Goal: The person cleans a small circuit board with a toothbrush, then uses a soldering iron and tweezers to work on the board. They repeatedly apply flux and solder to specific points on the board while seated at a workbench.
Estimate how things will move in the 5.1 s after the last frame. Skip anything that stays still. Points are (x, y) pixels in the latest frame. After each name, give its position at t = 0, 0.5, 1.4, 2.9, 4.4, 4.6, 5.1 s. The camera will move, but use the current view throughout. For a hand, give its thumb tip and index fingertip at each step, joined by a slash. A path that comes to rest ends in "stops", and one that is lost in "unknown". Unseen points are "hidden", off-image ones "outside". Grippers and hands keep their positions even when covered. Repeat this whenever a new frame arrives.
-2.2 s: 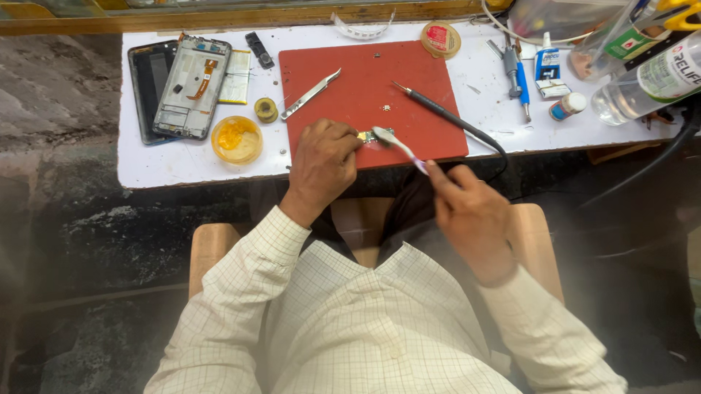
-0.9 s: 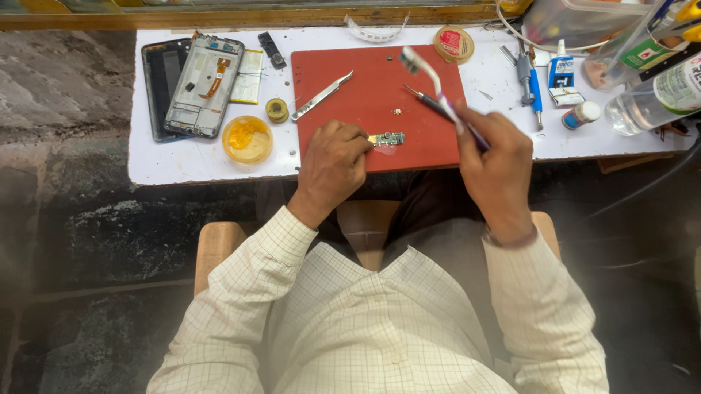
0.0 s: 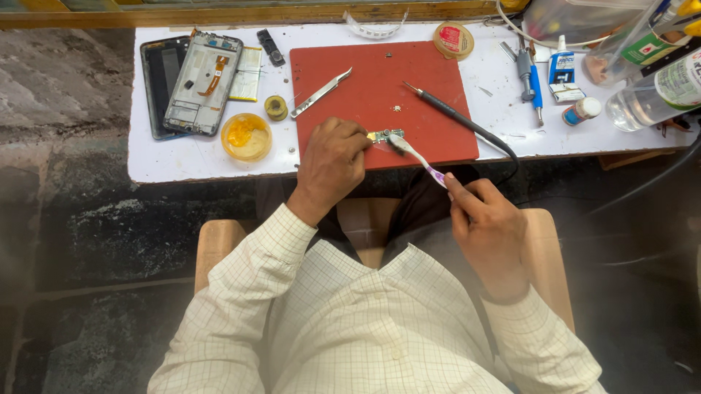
white and purple toothbrush: (434, 173) (418, 172) (440, 178) (439, 189) (404, 171) (397, 161) (396, 162)
left hand: (360, 145)/(367, 145) (359, 147)/(367, 145) (359, 146)/(366, 137) (416, 316)/(433, 303) (364, 148)/(367, 131) stops
right hand: (449, 195)/(442, 173) (446, 196)/(436, 175) (458, 205)/(453, 185) (447, 218)/(440, 199) (413, 210)/(410, 177) (408, 199)/(405, 167) (406, 201)/(403, 168)

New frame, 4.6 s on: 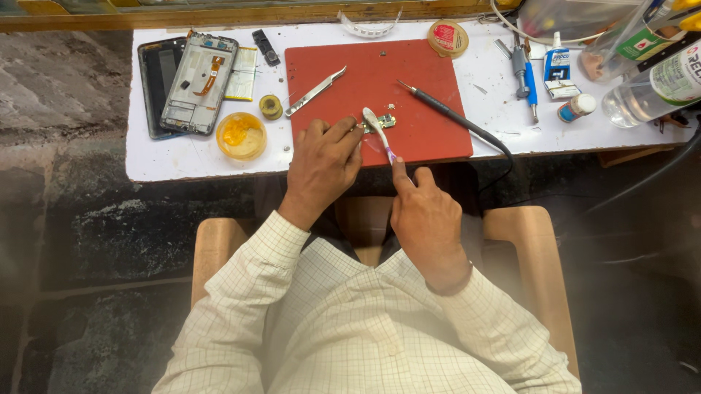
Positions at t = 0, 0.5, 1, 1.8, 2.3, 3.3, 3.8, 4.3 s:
white and purple toothbrush: (392, 158) (391, 159) (393, 160) (393, 159) (379, 171) (393, 173) (413, 158) (404, 166)
left hand: (357, 146)/(360, 128) (356, 147)/(362, 127) (356, 147)/(362, 127) (355, 148)/(361, 129) (347, 141)/(345, 104) (349, 151)/(360, 125) stops
right hand: (404, 195)/(400, 163) (402, 198)/(397, 164) (405, 199)/(400, 166) (403, 199)/(398, 165) (390, 213)/(385, 177) (405, 208)/(397, 173) (422, 194)/(417, 162) (411, 205)/(409, 170)

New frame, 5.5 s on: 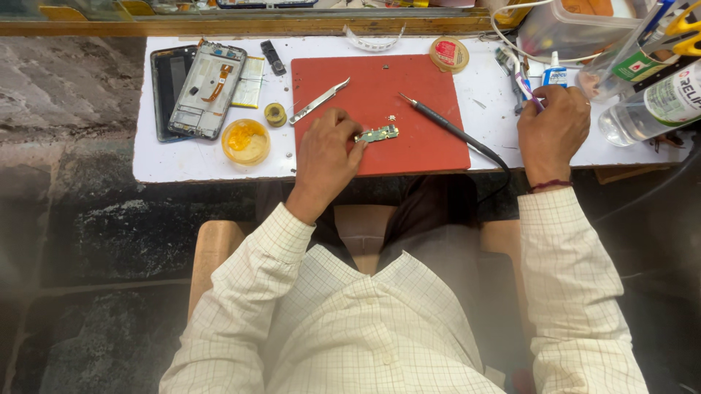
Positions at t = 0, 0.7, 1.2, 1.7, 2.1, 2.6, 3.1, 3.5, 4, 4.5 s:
left hand: (364, 142)/(359, 132) (357, 146)/(363, 137) (359, 149)/(361, 133) (357, 143)/(356, 134) (360, 190)/(357, 185) (292, 200)/(285, 203) (270, 155)/(204, 140) (273, 150)/(206, 129) (270, 151)/(213, 129) (268, 151)/(207, 130)
right hand: (532, 107)/(537, 101) (499, 179)/(504, 170) (439, 214)/(441, 205) (417, 238)/(417, 230) (408, 240)/(412, 226) (416, 228)/(429, 208) (428, 227)/(426, 217) (486, 107)/(490, 97) (484, 99)/(487, 99) (499, 112)/(485, 102)

